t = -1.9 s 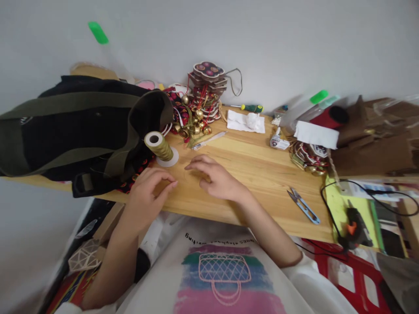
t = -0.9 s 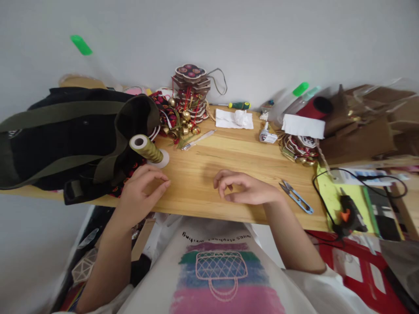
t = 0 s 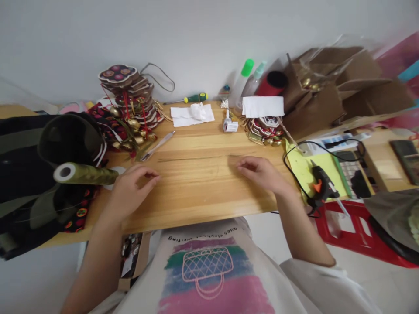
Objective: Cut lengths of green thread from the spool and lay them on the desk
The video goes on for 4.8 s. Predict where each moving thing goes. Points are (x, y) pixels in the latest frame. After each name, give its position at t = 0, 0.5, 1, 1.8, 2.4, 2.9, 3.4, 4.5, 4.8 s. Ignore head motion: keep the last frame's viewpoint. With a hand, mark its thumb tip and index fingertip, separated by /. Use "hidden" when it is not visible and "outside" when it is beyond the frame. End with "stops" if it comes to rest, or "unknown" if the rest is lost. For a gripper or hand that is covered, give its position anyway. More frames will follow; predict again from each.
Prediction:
length of green thread: (196, 171) (189, 173) (192, 168) (206, 159) stops
left hand: (158, 177)/(156, 179) (152, 176)/(150, 178) (149, 174)/(148, 174) (151, 167)/(152, 170) (150, 167)/(152, 168) (150, 167)/(151, 168) (146, 168)/(148, 169) stops
right hand: (236, 169)/(236, 171) (222, 168)/(224, 172) (236, 166)/(236, 169) (263, 160)/(260, 162) (263, 157)/(261, 159) (267, 178)/(267, 177) (273, 186)/(264, 177) (271, 188)/(265, 177) (268, 187)/(265, 178)

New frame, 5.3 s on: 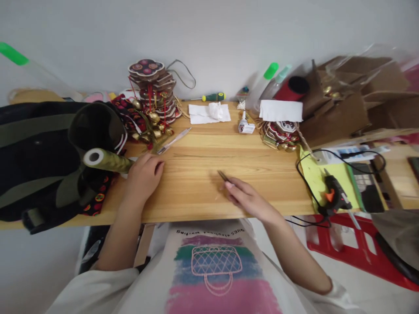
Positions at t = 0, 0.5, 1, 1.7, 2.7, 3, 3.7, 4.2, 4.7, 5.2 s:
blue thread snips: (227, 182) (189, 182) (184, 180) (182, 179) (181, 178) (180, 178) (181, 178) (182, 182) (192, 196) (200, 195)
left hand: (162, 163)/(163, 164) (163, 162)/(164, 164) (161, 163)/(165, 166) (161, 164)/(165, 167) (161, 163)/(165, 167) (162, 164)/(166, 167) (161, 164)/(165, 167) (164, 160)/(171, 160) (176, 171)/(173, 180) (182, 172)/(177, 180)
right hand: (225, 182)/(223, 192) (181, 167)/(177, 183) (179, 164)/(177, 181) (174, 165)/(176, 180) (174, 165)/(176, 180) (172, 164)/(177, 180) (174, 165)/(176, 181) (173, 171)/(183, 194) (186, 179)/(191, 204) (195, 175)/(196, 202)

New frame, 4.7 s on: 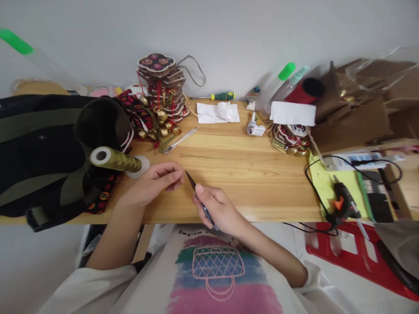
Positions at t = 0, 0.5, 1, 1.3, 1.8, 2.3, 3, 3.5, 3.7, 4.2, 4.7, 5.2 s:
blue thread snips: (201, 201) (210, 200) (222, 195) (222, 174) (215, 170) (218, 171) (274, 165) (295, 168) (292, 165) (294, 163) stops
length of green thread: hidden hidden hidden hidden (193, 179) (196, 180) (220, 176) (230, 168) (228, 164) (233, 163) stops
left hand: (186, 173)/(181, 182) (193, 175)/(186, 183) (190, 174)/(183, 182) (192, 175)/(184, 185) (196, 179)/(187, 188) (198, 180)/(188, 188) (184, 178)/(177, 184) (180, 166)/(176, 171) (175, 163)/(173, 165) (185, 175)/(182, 163) (190, 173)/(184, 159) (191, 172)/(183, 158)
right hand: (197, 183)/(199, 208) (206, 179)/(205, 207) (219, 176)/(217, 201) (223, 166)/(210, 178) (194, 177)/(201, 182) (198, 178)/(201, 177) (258, 167)/(261, 173) (280, 168)/(284, 174) (279, 166)/(284, 172) (281, 166)/(285, 171) stops

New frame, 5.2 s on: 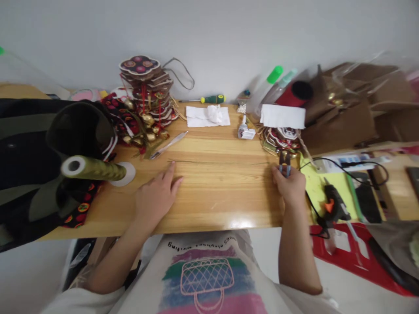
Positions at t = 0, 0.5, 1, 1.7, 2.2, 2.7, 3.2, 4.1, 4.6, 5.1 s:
blue thread snips: (285, 167) (281, 165) (281, 164) (290, 167) (289, 176) (201, 191) (203, 190) (271, 182) (304, 175) (307, 179)
spool of green thread: (97, 170) (97, 170) (97, 170) (97, 170) (97, 170) (97, 170) (97, 170) (97, 170) (124, 184) (101, 184)
length of green thread: (223, 164) (221, 163) (220, 163) (223, 163) hidden hidden hidden (221, 186) (231, 181) (229, 177)
left hand: (179, 179)/(171, 163) (179, 178)/(170, 163) (179, 178)/(169, 163) (179, 179)/(168, 162) (165, 178)/(162, 163) (175, 183)/(177, 172) (177, 184)/(181, 173) (178, 190)/(179, 193) (172, 189)/(171, 192) (162, 180)/(161, 184)
right hand: (272, 168)/(275, 174) (272, 165)/(274, 173) (270, 163)/(271, 170) (278, 163)/(278, 172) (273, 170)/(272, 174) (183, 198)/(185, 197) (181, 202)/(188, 200) (258, 181)/(262, 188) (289, 174)/(290, 179) (293, 174)/(295, 181)

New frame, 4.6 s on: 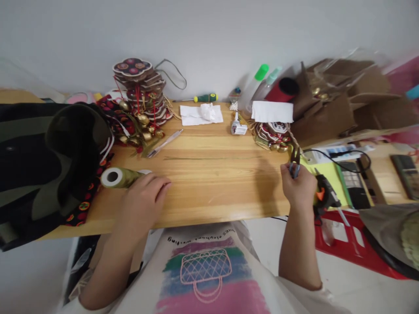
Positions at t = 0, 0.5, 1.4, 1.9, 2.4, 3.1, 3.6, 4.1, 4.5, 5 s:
blue thread snips: (295, 166) (298, 169) (283, 165) (280, 165) (283, 166) (282, 165) (280, 164) (282, 164) (277, 162) (273, 159)
spool of green thread: (124, 179) (103, 178) (87, 173) stops
length of green thread: (226, 174) (225, 171) (215, 168) (213, 172) (216, 175) (216, 171) (219, 170) (221, 171) (216, 165) (212, 160)
left hand: (169, 183)/(169, 187) (160, 176)/(159, 180) (147, 172)/(146, 171) (149, 179)/(142, 182) (151, 187)/(148, 189) (154, 177)/(149, 179) (160, 174)/(152, 179) (169, 178)/(161, 183) (159, 166)/(154, 171) (154, 163)/(151, 169)
right hand: (281, 165)/(283, 171) (285, 165)/(287, 173) (276, 167)/(274, 168) (273, 167)/(272, 167) (278, 166)/(276, 167) (275, 165)/(274, 165) (274, 165)/(274, 165) (275, 165)/(274, 166) (270, 163)/(269, 167) (265, 161)/(268, 166)

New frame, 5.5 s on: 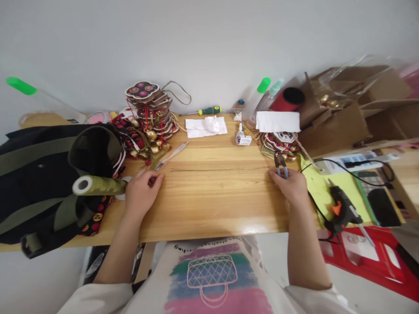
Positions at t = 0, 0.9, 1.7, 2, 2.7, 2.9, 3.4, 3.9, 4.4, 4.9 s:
blue thread snips: (282, 168) (286, 169) (285, 169) (300, 171) (188, 199) (181, 197) (176, 196) stops
right hand: (270, 172)/(274, 177) (274, 171)/(277, 177) (274, 168)/(276, 176) (295, 169)/(278, 172) (180, 187)/(181, 202) (171, 183)/(174, 200) (169, 184)/(169, 199) stops

